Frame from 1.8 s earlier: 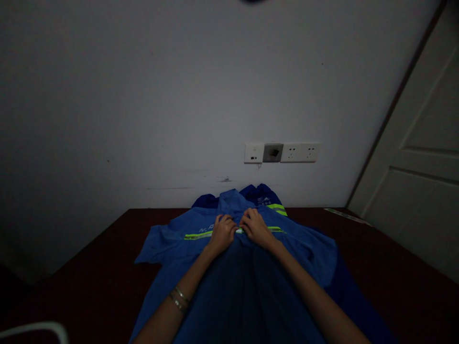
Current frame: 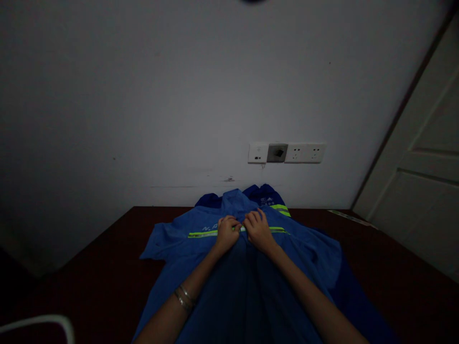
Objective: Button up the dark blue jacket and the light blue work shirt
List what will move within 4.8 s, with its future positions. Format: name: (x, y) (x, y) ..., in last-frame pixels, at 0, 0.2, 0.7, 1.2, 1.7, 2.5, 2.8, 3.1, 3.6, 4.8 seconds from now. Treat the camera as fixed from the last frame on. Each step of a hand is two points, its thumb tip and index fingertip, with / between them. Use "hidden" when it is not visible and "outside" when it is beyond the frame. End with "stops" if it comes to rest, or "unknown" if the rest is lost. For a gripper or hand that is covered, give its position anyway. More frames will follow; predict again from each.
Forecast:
light blue work shirt: (244, 262) (244, 262) (245, 262) (243, 262) (243, 262) (243, 262) (242, 261) (242, 262) (243, 261) (242, 273)
left hand: (239, 225)/(243, 226) (240, 224)/(242, 225) (239, 226)/(243, 225) (238, 223)/(242, 224) (238, 224)/(242, 226) (236, 223)/(240, 227) (238, 224)/(241, 223) (240, 225)/(244, 224) (240, 225)/(241, 226) (213, 234)/(220, 232)

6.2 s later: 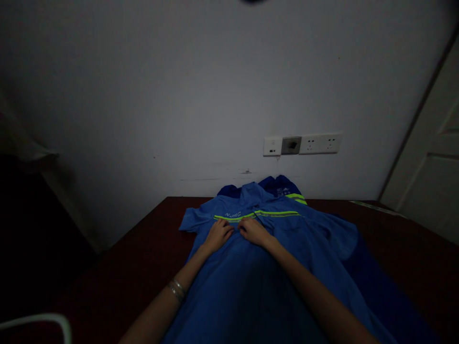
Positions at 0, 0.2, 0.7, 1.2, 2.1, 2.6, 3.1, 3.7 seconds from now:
left hand: (233, 232)/(236, 230) (232, 229)/(234, 228) (230, 213)/(233, 214) (232, 215)/(235, 215) (228, 231)/(232, 230) (230, 231)/(231, 234) (229, 228)/(231, 229) (230, 226)/(232, 226)
right hand: (242, 229)/(239, 230) (243, 223)/(240, 223) (245, 214)/(240, 211) (237, 217)/(232, 211) (237, 217)/(234, 215) stops

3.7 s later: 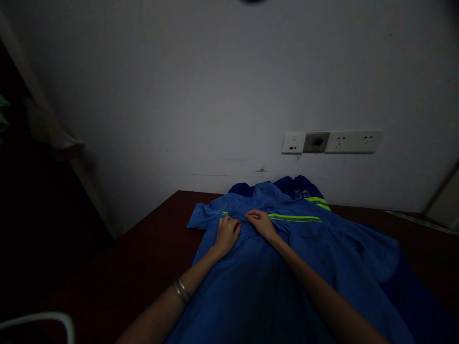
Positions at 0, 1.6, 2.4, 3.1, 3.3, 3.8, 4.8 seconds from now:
left hand: (241, 225)/(243, 225) (239, 223)/(240, 225) (240, 224)/(242, 226) (239, 223)/(242, 223) (239, 223)/(239, 223) (240, 224)/(233, 222) (240, 225)/(234, 223)

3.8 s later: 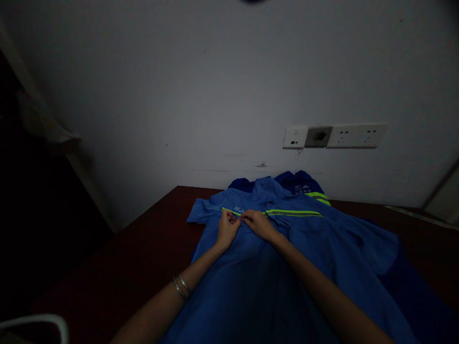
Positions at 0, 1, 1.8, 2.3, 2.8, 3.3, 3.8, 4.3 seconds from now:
left hand: (240, 219)/(233, 217) (240, 220)/(234, 218) (238, 220)/(241, 222) stops

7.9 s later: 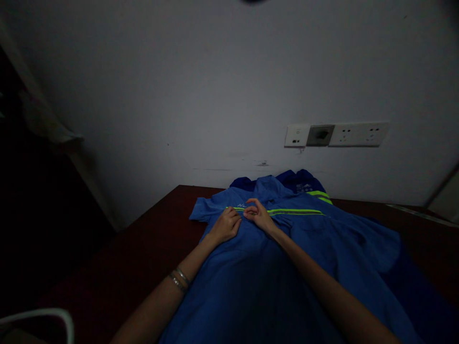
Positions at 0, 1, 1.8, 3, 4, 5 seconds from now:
light blue work shirt: (273, 251) (272, 252) (272, 252) (271, 252) (279, 259) (281, 257)
left hand: (242, 220)/(244, 224) (242, 218)/(244, 219) (242, 215)/(243, 218) (241, 219)/(242, 218) (239, 217)/(239, 214) (277, 258)/(277, 260)
right hand: (244, 215)/(247, 204) (246, 216)/(242, 215) (243, 212)/(243, 213) (258, 197)/(254, 184) (311, 208)/(301, 193) (309, 228)/(300, 223)

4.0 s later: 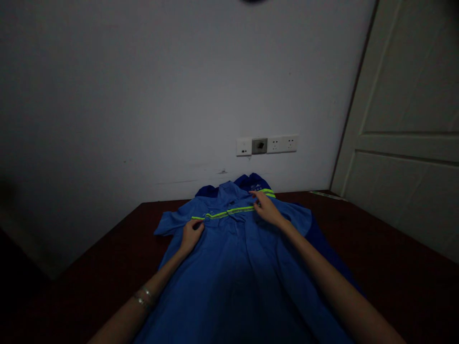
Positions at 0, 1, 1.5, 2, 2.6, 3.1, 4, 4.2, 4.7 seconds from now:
left hand: (203, 224)/(204, 221) (235, 252)/(236, 253) (239, 236)/(238, 240) (252, 206)/(253, 204) (251, 203)/(251, 204) (246, 203)/(246, 203) (247, 202)/(248, 205) (248, 202)/(249, 205) (250, 204)/(250, 203)
right hand: (257, 204)/(249, 193) (260, 221)/(254, 219) (257, 211)/(252, 207) (257, 203)/(250, 200) (265, 210)/(260, 210) (258, 218)/(253, 214) (256, 216)/(256, 216) (256, 215)/(256, 216) (257, 208)/(255, 208)

